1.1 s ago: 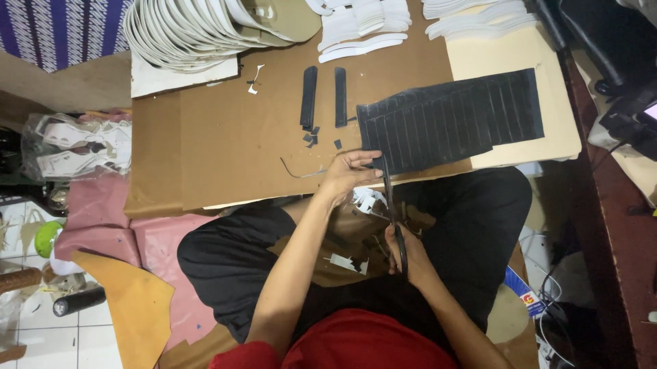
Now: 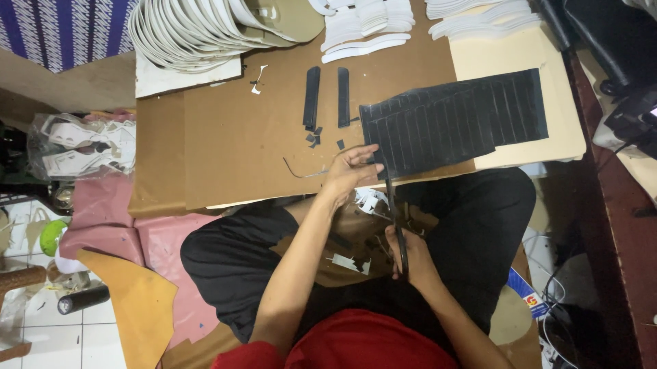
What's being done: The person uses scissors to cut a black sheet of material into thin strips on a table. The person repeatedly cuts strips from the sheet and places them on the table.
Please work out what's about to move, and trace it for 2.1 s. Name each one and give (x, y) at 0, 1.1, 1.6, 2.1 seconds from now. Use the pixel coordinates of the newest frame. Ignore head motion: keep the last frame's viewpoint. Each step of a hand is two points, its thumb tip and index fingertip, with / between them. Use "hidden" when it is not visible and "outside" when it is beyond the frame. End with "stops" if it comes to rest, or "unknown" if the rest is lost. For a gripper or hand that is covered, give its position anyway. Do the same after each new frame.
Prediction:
black scissors: (395, 218) (399, 217) (397, 212) (399, 203)
right hand: (389, 223)/(391, 253) (390, 214)/(391, 245) (389, 207)/(389, 238) (390, 195)/(389, 228)

